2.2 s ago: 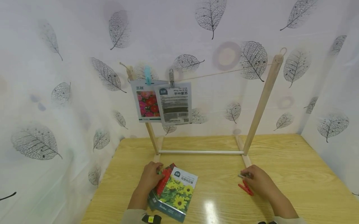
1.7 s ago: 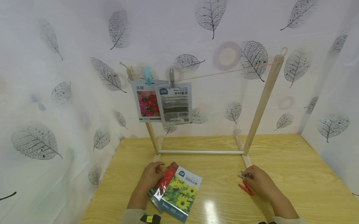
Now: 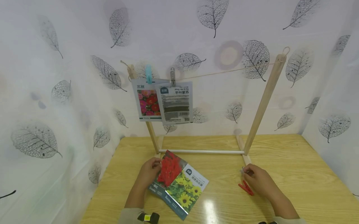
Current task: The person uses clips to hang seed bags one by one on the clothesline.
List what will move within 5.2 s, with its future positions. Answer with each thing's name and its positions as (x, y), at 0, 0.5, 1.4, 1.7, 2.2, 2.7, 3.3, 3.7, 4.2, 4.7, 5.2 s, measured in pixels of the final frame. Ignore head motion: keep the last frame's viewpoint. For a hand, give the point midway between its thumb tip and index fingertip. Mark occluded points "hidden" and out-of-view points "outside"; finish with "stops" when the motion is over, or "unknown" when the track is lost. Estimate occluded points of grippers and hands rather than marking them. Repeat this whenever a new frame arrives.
red flower seed packet: (168, 174) (168, 171) (167, 168) (166, 167) (166, 165) (167, 164) (169, 162) (170, 161) (171, 160) (174, 158) (176, 155)
gray clip: (243, 171) (244, 169) (244, 168) (243, 168) (242, 168) (242, 166) (243, 165) (243, 164) (243, 162) (243, 159) (242, 156)
left hand: (161, 164) (160, 162) (158, 158) (157, 157) (157, 156) (157, 155) (158, 154) (159, 154) (160, 154) (161, 152) (164, 150)
right hand: (242, 175) (242, 167) (242, 166) (242, 166) (241, 165) (242, 164) (244, 162) (244, 161) (245, 158) (245, 155) (245, 153)

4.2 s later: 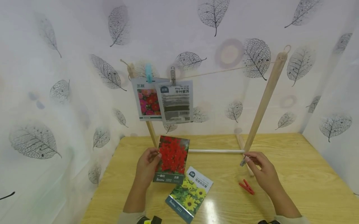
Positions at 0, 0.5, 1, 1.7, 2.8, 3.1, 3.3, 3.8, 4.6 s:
red flower seed packet: (172, 159) (174, 158) (177, 155) (181, 151) (181, 147) (182, 146) (181, 144) (182, 142) (185, 140)
gray clip: (243, 161) (244, 159) (243, 156) (241, 152) (238, 145) (238, 143) (238, 141) (238, 137) (238, 129)
left hand: (160, 153) (162, 152) (164, 150) (168, 147) (168, 141) (168, 140) (167, 140) (168, 138) (170, 134)
right hand: (245, 158) (246, 155) (246, 153) (243, 150) (240, 143) (241, 141) (241, 139) (241, 135) (241, 127)

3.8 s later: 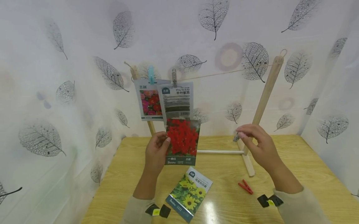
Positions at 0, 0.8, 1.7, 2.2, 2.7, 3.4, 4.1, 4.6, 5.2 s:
red flower seed packet: (182, 142) (185, 139) (189, 136) (190, 132) (191, 129) (194, 126) (196, 122) (196, 119) (196, 115)
gray clip: (237, 137) (236, 129) (234, 117) (233, 111) (231, 106) (226, 97) (220, 90) (216, 84) (212, 77)
left hand: (169, 137) (171, 134) (175, 131) (175, 127) (176, 125) (180, 122) (181, 118) (181, 115) (181, 111)
right hand: (239, 135) (240, 127) (237, 115) (236, 107) (234, 101) (228, 92) (221, 84) (218, 78) (213, 70)

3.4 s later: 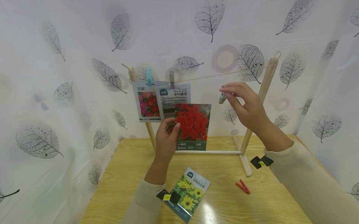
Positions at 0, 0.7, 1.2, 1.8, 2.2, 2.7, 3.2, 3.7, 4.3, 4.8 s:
red flower seed packet: (192, 127) (193, 123) (193, 120) (193, 116) (193, 114) (194, 111) (195, 110) (195, 110) stops
gray clip: (223, 98) (217, 91) (212, 85) (209, 79) (206, 74) (202, 71) (200, 71) (199, 74) (198, 78) (197, 80)
left hand: (178, 122) (179, 119) (179, 116) (179, 112) (179, 111) (181, 108) (181, 107) (182, 106) stops
right hand: (225, 93) (218, 86) (214, 80) (209, 72) (206, 67) (202, 63) (199, 63) (198, 65) (195, 70) (194, 73)

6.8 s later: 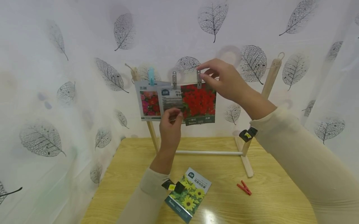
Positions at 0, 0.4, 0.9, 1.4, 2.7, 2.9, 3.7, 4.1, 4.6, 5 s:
left hand: (180, 112) (179, 113) (177, 114) (178, 117) (180, 123) (180, 125) (181, 133) (183, 137) (183, 142) (183, 146)
right hand: (199, 73) (202, 72) (207, 78) (208, 86) (215, 108) (216, 111) (221, 123) (223, 130) (225, 137) (226, 143)

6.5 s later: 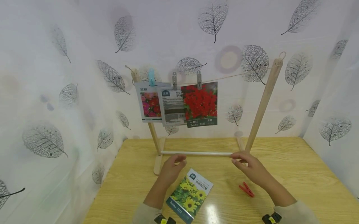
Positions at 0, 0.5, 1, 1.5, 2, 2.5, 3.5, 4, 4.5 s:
left hand: (186, 159) (185, 164) (185, 168) (184, 170) (184, 175) (185, 179) (185, 181) stops
right hand: (231, 160) (232, 165) (234, 169) (237, 173) (237, 175) (237, 178) (237, 183) (237, 185) (237, 187)

